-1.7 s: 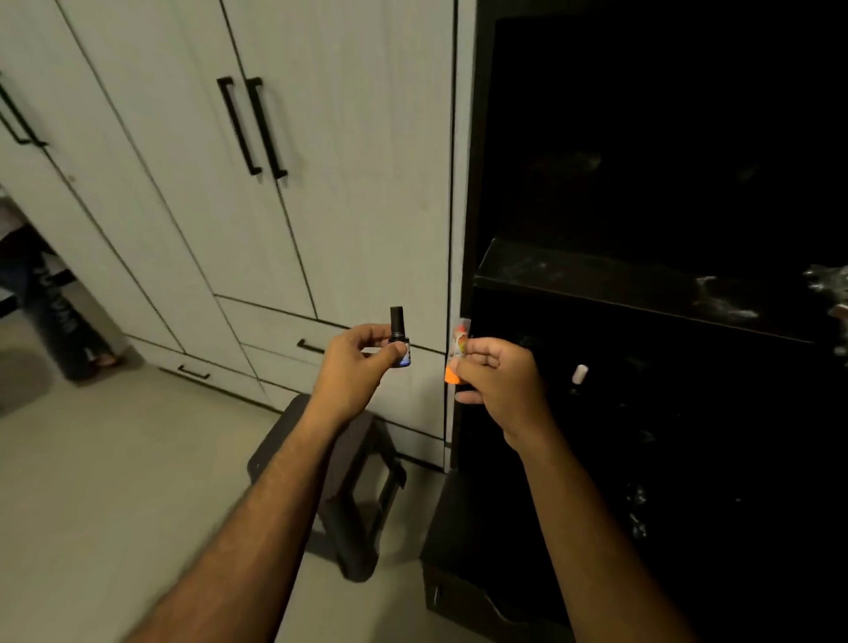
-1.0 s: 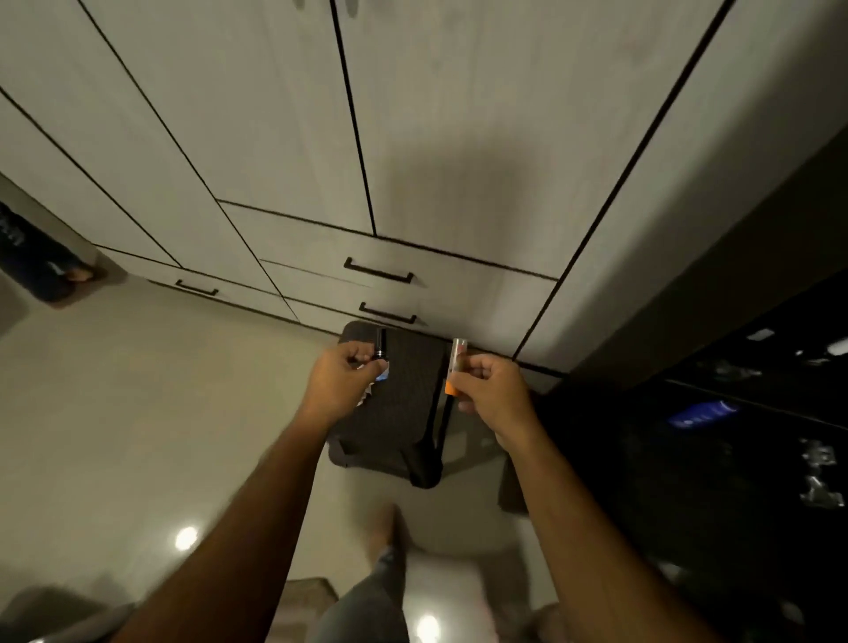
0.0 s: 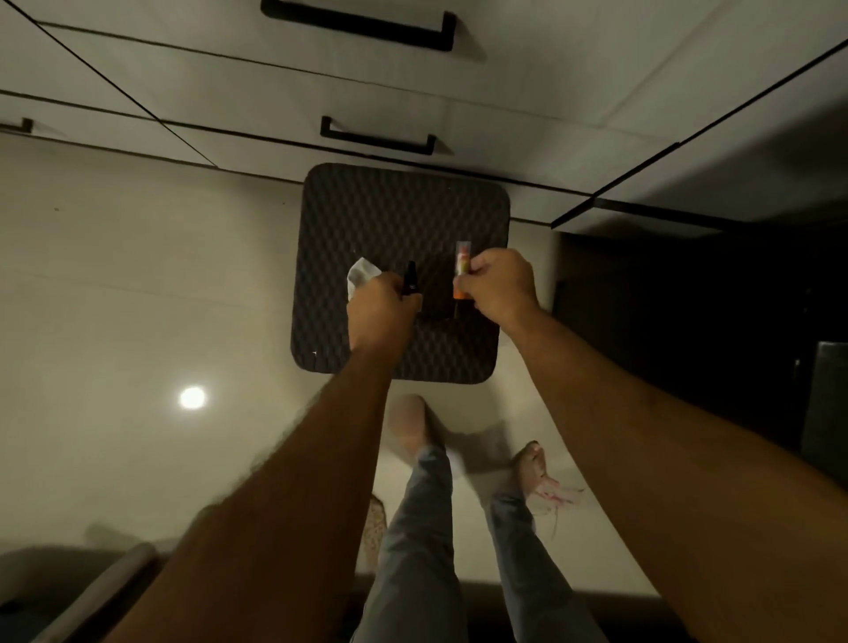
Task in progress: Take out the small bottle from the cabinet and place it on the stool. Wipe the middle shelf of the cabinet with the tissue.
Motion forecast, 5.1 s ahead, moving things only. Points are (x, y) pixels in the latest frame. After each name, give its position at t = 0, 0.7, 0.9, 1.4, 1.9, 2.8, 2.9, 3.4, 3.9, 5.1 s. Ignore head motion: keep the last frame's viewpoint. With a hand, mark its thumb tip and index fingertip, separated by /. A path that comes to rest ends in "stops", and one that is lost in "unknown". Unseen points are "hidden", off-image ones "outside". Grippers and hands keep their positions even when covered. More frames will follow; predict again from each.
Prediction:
small dark nail polish bottle with black cap: (411, 284) (419, 298) (437, 297) (437, 297) hidden hidden hidden hidden hidden hidden
white tissue: (362, 276) (365, 274) (374, 282) (378, 292) (557, 345) hidden hidden hidden hidden hidden
left hand: (413, 294)/(405, 286) (408, 292)/(395, 283) (377, 287)/(357, 276) (366, 296)/(368, 307) (530, 366)/(529, 359) unknown
right hand: (454, 280)/(460, 278) (449, 267)/(461, 254) (453, 263)/(462, 253) (449, 290)/(452, 278) (587, 326)/(573, 343) unknown

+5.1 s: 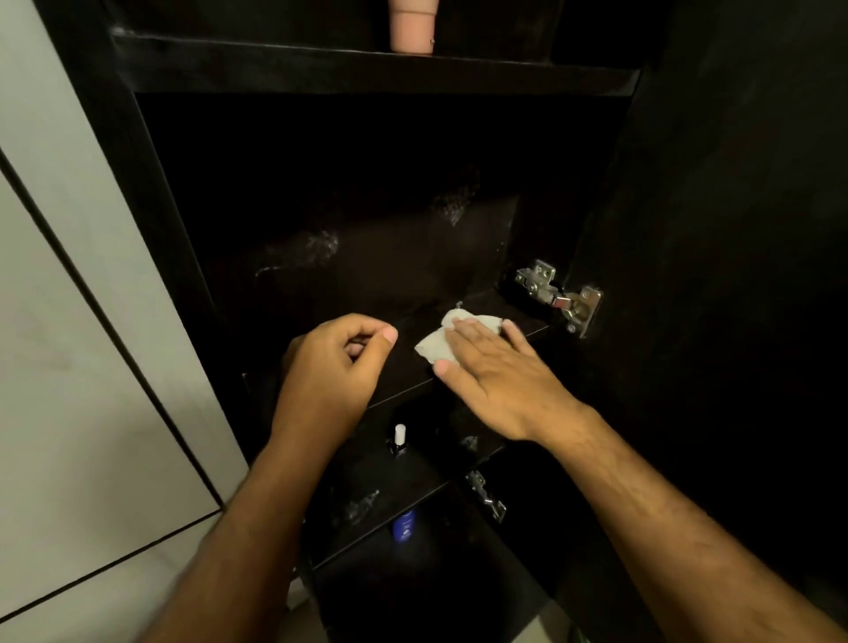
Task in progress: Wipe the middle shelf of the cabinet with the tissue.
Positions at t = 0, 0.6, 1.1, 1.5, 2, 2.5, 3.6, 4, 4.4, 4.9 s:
white tissue: (456, 338) (477, 311) (484, 310) (492, 316) (479, 303) (472, 306) (473, 341) (457, 343) (432, 335) (417, 337)
left hand: (389, 326)/(397, 334) (403, 312)/(408, 320) (424, 322)/(425, 319) (436, 339)/(434, 330) (432, 342)/(429, 331) (415, 326)/(421, 329) (410, 322)/(416, 324) (393, 314)/(400, 311) (387, 349)/(384, 340) (379, 400)/(368, 375)
right hand: (442, 360)/(448, 324) (455, 327)/(472, 301) (457, 329)/(480, 302) (468, 330)/(500, 304) (453, 309)/(488, 294) (453, 319)/(466, 300) (460, 377)/(469, 324) (444, 382)/(448, 325) (412, 370)/(423, 321) (397, 370)/(403, 326)

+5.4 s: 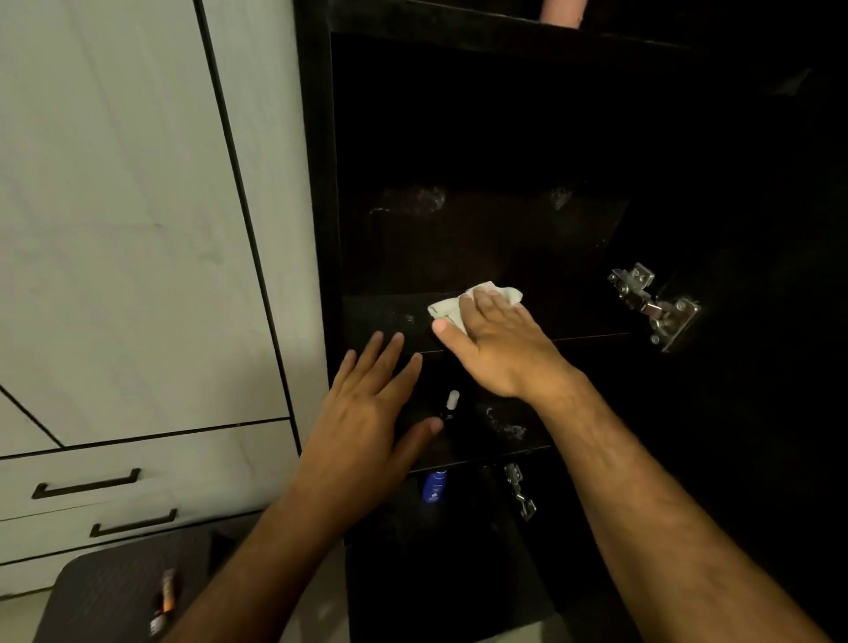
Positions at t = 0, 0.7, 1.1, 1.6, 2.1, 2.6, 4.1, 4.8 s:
white tissue: (469, 306) (468, 330) (443, 321) (436, 305) (455, 334) (418, 348) (369, 334) (365, 353)
left hand: (439, 419)/(422, 343) (365, 355)/(320, 284) (364, 366)/(312, 293) (354, 372)/(304, 301) (352, 380)/(304, 310) (351, 385)/(307, 313) (310, 383)/(296, 303) (313, 392)/(294, 314)
right hand: (440, 323)/(463, 293) (457, 351)/(465, 315) (424, 343)/(435, 309) (390, 315)/(432, 291) (444, 345)/(436, 325) (415, 375)/(409, 309) (365, 385)/(350, 315) (351, 367)/(348, 322)

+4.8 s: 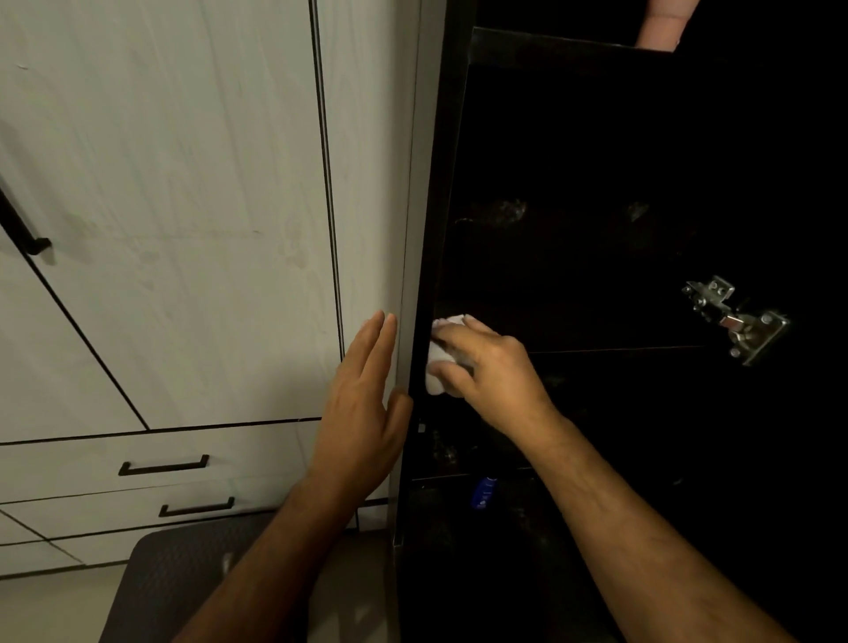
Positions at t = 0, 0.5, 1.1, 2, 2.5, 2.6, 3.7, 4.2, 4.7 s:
white tissue: (445, 353) (503, 347) (639, 344) (732, 198) (707, 131) (703, 133) (612, 276) (614, 280) (603, 286)
left hand: (403, 385)/(389, 312) (439, 388)/(420, 318) (559, 382)/(543, 312) (572, 310)/(563, 238) (552, 313)/(557, 248) (552, 316)/(559, 250) (553, 321)/(566, 264) (544, 316)/(555, 259) (544, 317)/(555, 268)
right hand: (432, 365)/(429, 322) (501, 362)/(489, 339) (648, 351)/(622, 326) (745, 200)/(744, 168) (681, 124)/(733, 110) (682, 127)/(743, 114) (639, 297)/(644, 285) (660, 282)/(647, 281) (643, 275)/(635, 274)

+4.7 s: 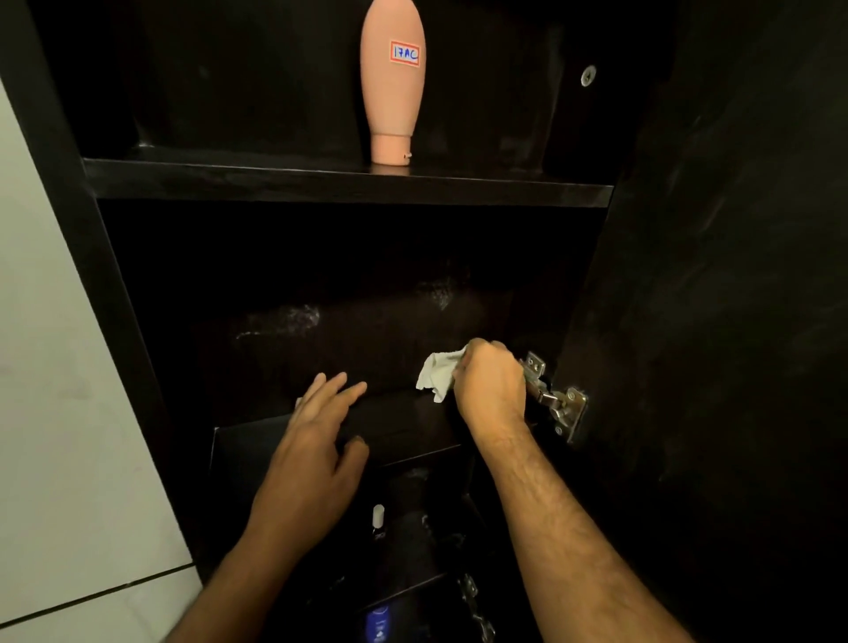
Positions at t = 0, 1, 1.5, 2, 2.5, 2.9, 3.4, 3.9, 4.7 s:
white tissue: (440, 373) (422, 377) (421, 270) (474, 257) (401, 380) (461, 236) (386, 223) (382, 380) (367, 374)
left hand: (357, 431)/(363, 372) (356, 432)/(373, 391) (355, 432)/(372, 390) (354, 433)/(371, 393) (333, 425)/(342, 378) (315, 432)/(321, 386) (321, 452)/(322, 402) (319, 468)/(318, 420) (293, 498)/(300, 436)
right hand: (473, 357)/(468, 356) (440, 368)/(447, 372) (433, 275)/(438, 271) (478, 266)/(478, 264) (414, 378)/(419, 381) (470, 223)/(472, 216) (403, 225)/(411, 217) (396, 381)/(399, 378) (384, 372)/(388, 376)

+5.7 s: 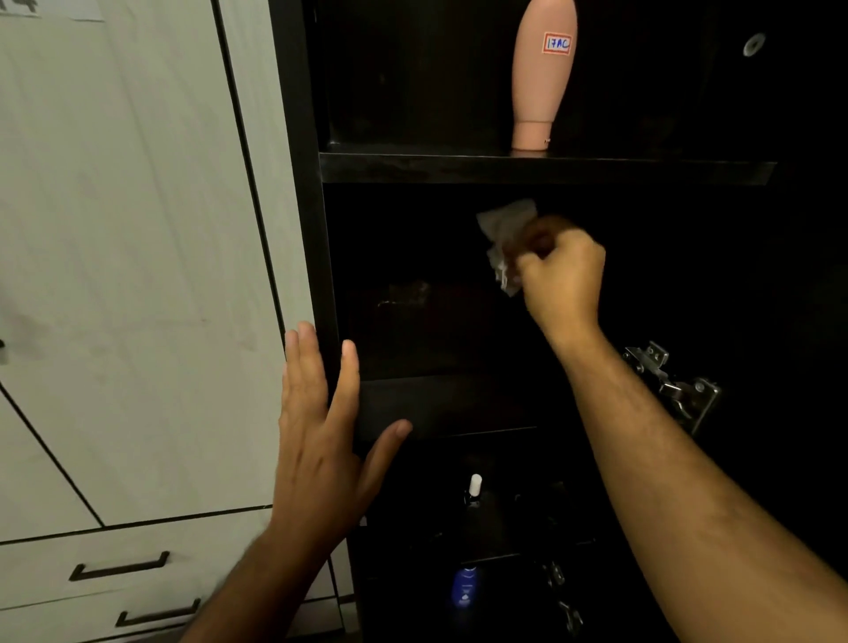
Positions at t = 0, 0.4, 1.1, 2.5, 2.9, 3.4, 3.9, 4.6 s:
white tissue: (505, 240) (400, 284) (425, 224) (396, 224) (379, 284) (360, 348) (357, 383) (357, 394)
left hand: (403, 416)/(348, 337) (384, 405)/(336, 328) (377, 416)/(339, 334) (343, 413)/(310, 335) (344, 411)/(315, 333) (339, 409)/(315, 332) (326, 418)/(311, 333) (302, 421)/(291, 334)
right hand: (516, 246)/(518, 243) (418, 292)/(420, 287) (437, 238)/(437, 229) (410, 199)/(417, 193) (383, 237)/(377, 253) (359, 347)/(356, 348) (355, 388)/(355, 382) (365, 399)/(340, 398)

